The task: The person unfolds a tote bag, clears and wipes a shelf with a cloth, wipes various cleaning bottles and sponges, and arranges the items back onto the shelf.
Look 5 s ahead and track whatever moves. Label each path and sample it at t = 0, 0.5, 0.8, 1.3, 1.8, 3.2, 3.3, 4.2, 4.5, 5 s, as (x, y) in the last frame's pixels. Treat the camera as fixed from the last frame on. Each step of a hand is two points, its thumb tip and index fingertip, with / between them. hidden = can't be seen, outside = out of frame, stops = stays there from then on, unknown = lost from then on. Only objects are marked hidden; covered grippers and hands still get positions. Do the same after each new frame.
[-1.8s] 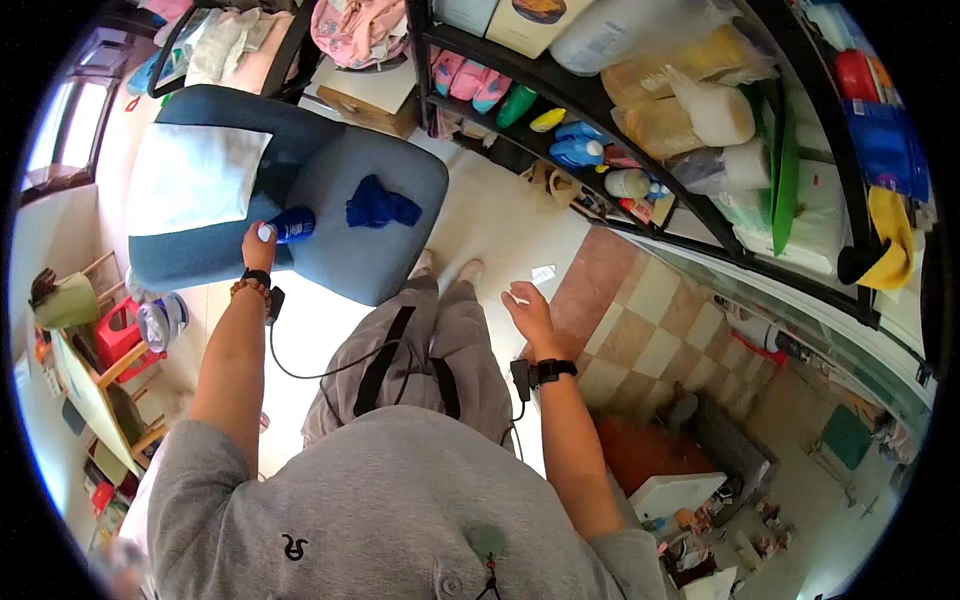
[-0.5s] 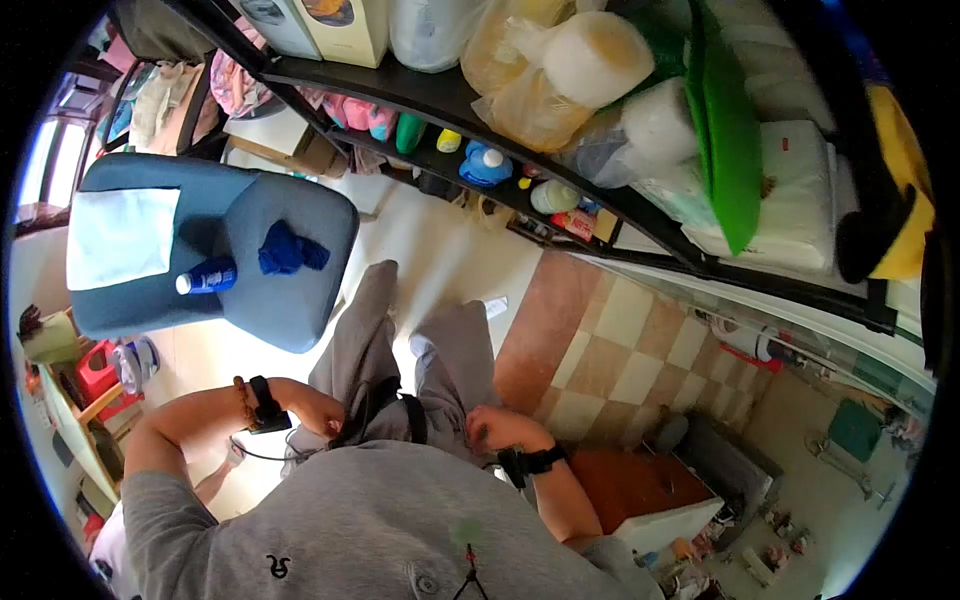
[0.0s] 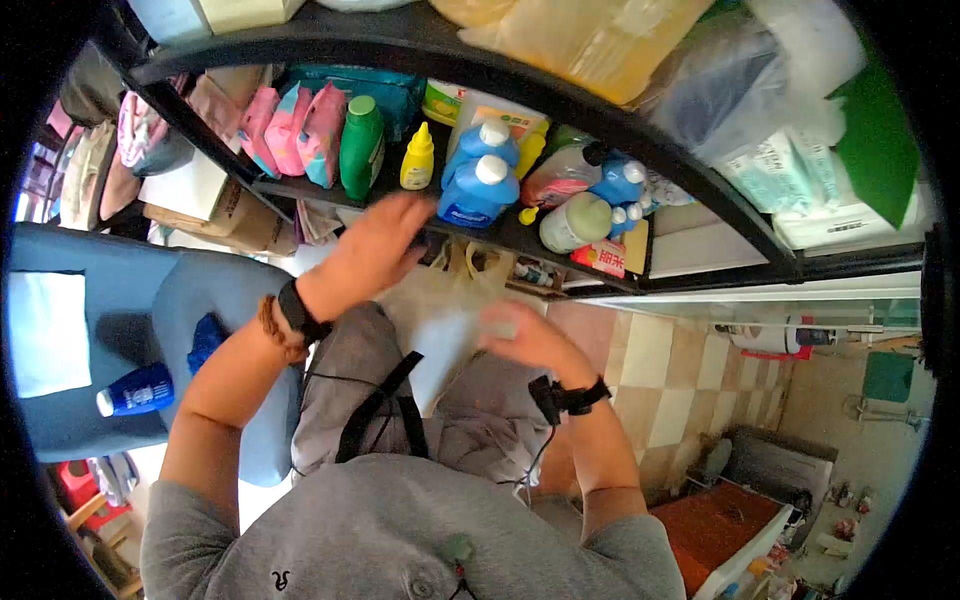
light blue detergent bottle: (478, 192) (480, 185) (483, 181) (484, 185) (493, 232) (426, 329) stops
light blue detergent bottle: (487, 145) (487, 145) (487, 145) (487, 145) (487, 145) (487, 145) (487, 145) (507, 219) (475, 311) (458, 317)
left hand: (416, 254)/(432, 204) (467, 207)/(465, 138) (468, 199)/(467, 114) (471, 193)/(486, 145) (482, 262)/(506, 207) (439, 306)/(446, 285) (442, 263)/(445, 231) (486, 233)/(490, 184) (465, 322)/(473, 290) (452, 323)/(458, 307)
right hand: (484, 345)/(484, 319) (472, 206)/(512, 166) (478, 202)/(508, 165) (484, 207)/(514, 166) (486, 250)/(525, 193) (427, 312)/(432, 292) (460, 264)/(462, 249) (501, 227)/(538, 184) (480, 325)/(490, 292) (459, 328)/(466, 307)

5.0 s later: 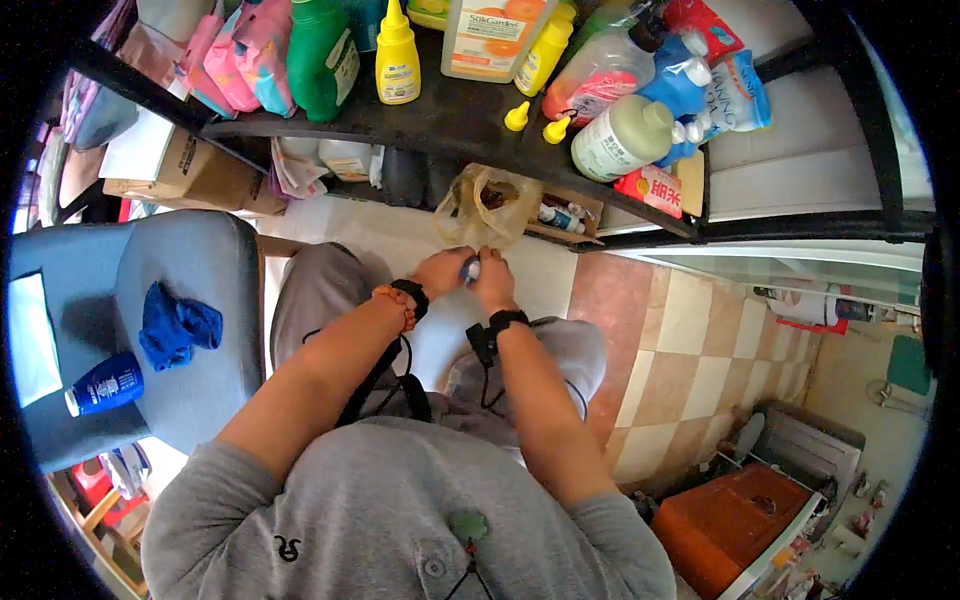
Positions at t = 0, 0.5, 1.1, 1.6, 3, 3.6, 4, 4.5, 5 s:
yellow squeeze bottle: (396, 57) (396, 57) (397, 50) (430, 70) (461, 76) (391, 37) (371, 47) stops
small yellow cap: (516, 117) (516, 117) (516, 117) (515, 117) (554, 130) stops
translucent white jug with orange label: (492, 30) (492, 30) (492, 30) (492, 30) (492, 30) (485, 1) (469, 4) (534, 242) (540, 268)
left hand: (463, 278)/(470, 258) (450, 282)/(465, 258) (407, 67)/(382, 22) (442, 89)/(427, 42) (469, 99)/(462, 53) (396, 61)/(382, 26) (426, 65)/outside (512, 287)/(531, 165) (525, 275)/(548, 246)
right hand: (473, 284)/(481, 259) (465, 295)/(478, 269) (437, 118)/(459, 85) (523, 110)/(540, 93) (567, 37)/(599, 14) (499, 3)/outside (479, 25)/outside (549, 287)/(604, 181) (526, 278)/(552, 241)

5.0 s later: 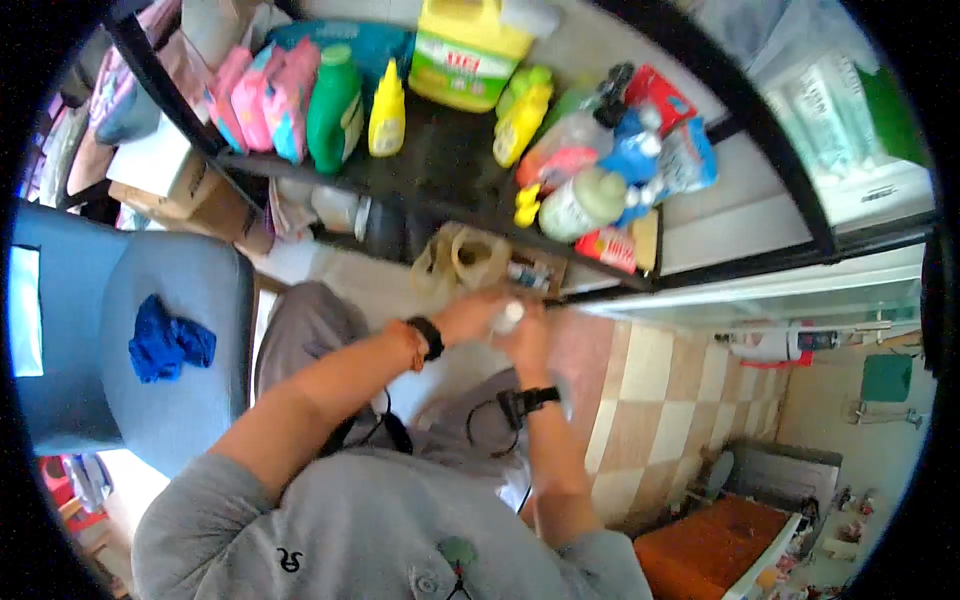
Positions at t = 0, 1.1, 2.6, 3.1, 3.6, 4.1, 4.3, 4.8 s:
translucent white jug with orange label: (509, 318) (484, 328) stops
large yellow detergent jug: (468, 51) (468, 51) (470, 109) (477, 193) (423, 357) (411, 380) (407, 374) (406, 373)
left hand: (495, 325)/(516, 299) (467, 202)/(486, 162) (439, 184)/(394, 86) (418, 247)/(428, 144) (405, 371)/(416, 345) (396, 385)/(401, 373) (396, 368)/(394, 358) (378, 299)/(380, 280)
right hand: (495, 328)/(520, 295) (480, 292)/(502, 258) (505, 28)/(541, 24) (541, 145)/(572, 125) (449, 369)/(451, 353) (424, 383)/(425, 374) (410, 366)/(414, 364) (388, 320)/(396, 290)

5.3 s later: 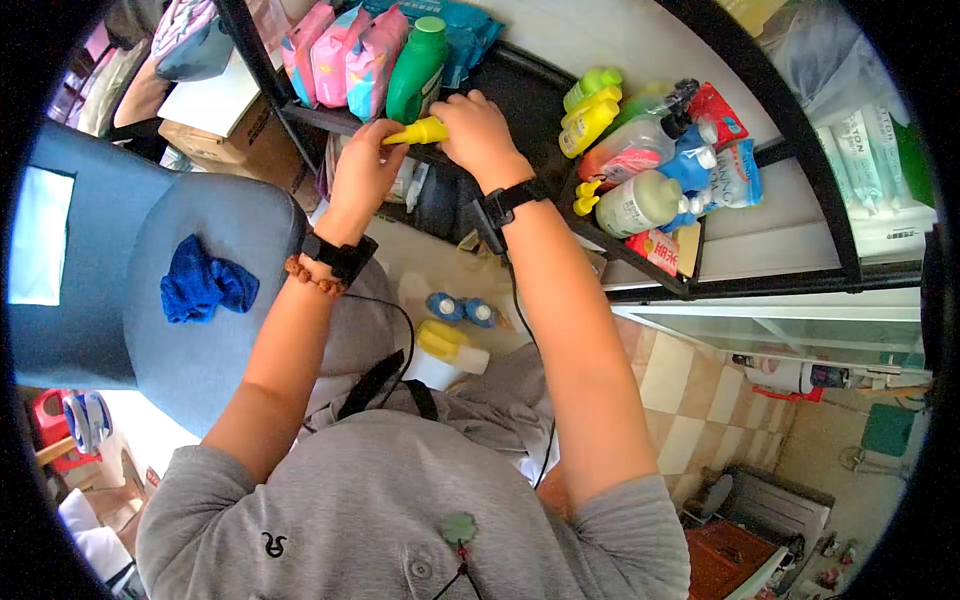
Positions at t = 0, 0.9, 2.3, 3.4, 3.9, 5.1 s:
yellow squeeze bottle: (425, 130) (617, 182) (596, 179) hidden (595, 175) (595, 175)
green bottle: (417, 70) (417, 70) (417, 70) (494, 122) (451, 258) (434, 281)
left hand: (400, 149)/(395, 119) (539, 207)/(559, 172) (480, 137)/(475, 89) (447, 122)/(454, 72) (427, 266)/(443, 232) (446, 200)/(441, 166)
right hand: (454, 135)/(439, 111) (606, 187)/(629, 173) (592, 184)/(624, 169) (503, 156)/(554, 75) (456, 280)/(474, 234) (438, 278)/(446, 252)

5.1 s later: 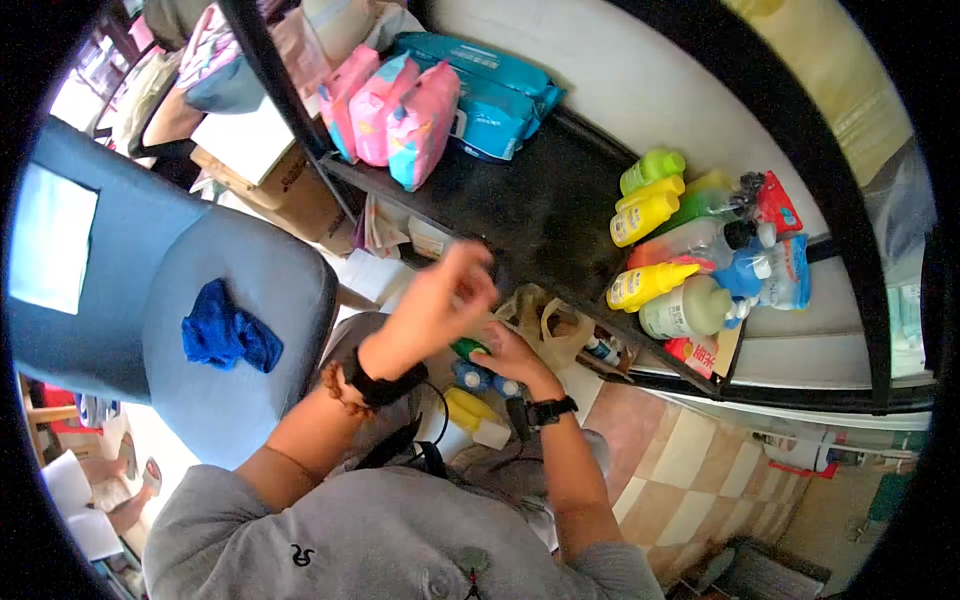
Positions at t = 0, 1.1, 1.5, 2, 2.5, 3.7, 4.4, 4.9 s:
bunch of pink packs: (389, 112) (428, 119) (440, 122) (502, 270) (436, 315) (453, 317) (432, 316) (432, 316)
teal wet wipes pack: (480, 111) (480, 111) (480, 111) (480, 111) (480, 111) (480, 111) (444, 116) (472, 162)
left hand: (487, 302)/(485, 261) (391, 148)/(361, 69) (392, 153)/(369, 87) (446, 317)/(391, 222) (426, 338)/(394, 290) (446, 308)/(441, 285) (401, 102)/(430, 64) (419, 146)/(459, 98)
right hand: (470, 358)/(481, 329) (428, 123)/(461, 115) (436, 138)/(474, 123) (499, 363)/(573, 283) (436, 343)/(460, 301) (438, 332)/(445, 310) (473, 152)/(509, 106) (512, 183)/(539, 144)

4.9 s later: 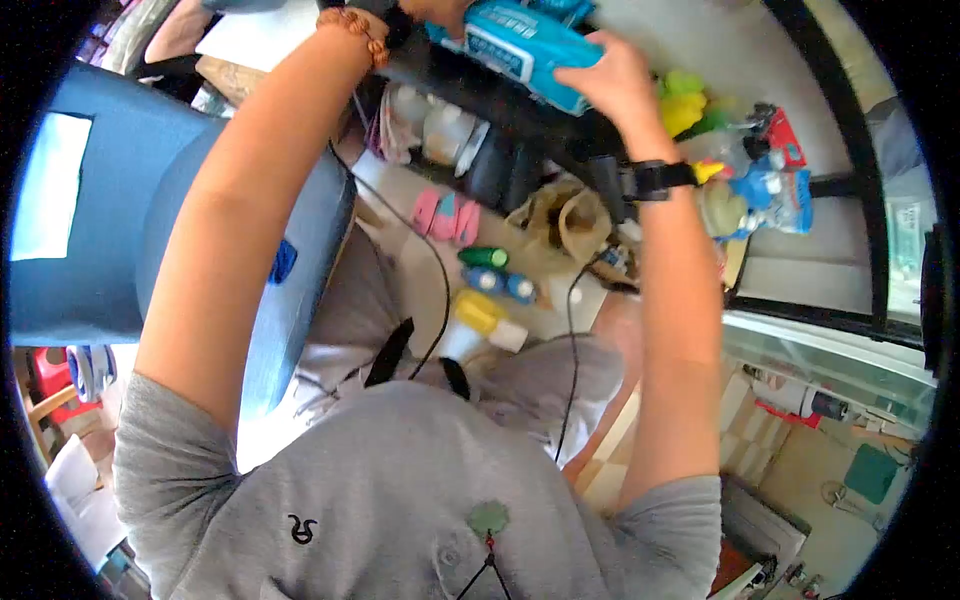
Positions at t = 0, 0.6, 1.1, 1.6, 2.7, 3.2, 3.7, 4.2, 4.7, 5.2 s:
teal wet wipes pack: (522, 49) (540, 305) (438, 267) (434, 257) (423, 287) stops
teal wet wipes pack: (555, 9) hidden hidden hidden outside (511, 3) (515, 216) (436, 296) (429, 281) (431, 277)
left hand: (462, 36)/outside (467, 288)/(502, 249) (419, 265)/(443, 228) (433, 260)/(450, 233) outside (477, 11)/outside (484, 195)/(538, 168) (441, 286)/(454, 281) (443, 274)/(456, 269) (372, 207)/(364, 142)
right hand: (557, 72)/(581, 44) (578, 337)/(597, 300) (453, 290)/(457, 277) (419, 285)/(436, 277) (538, 16)/outside (535, 27)/(556, 10) (541, 276)/(585, 236) (450, 332)/(465, 308) (431, 311)/(446, 297) (443, 289)/(457, 271)

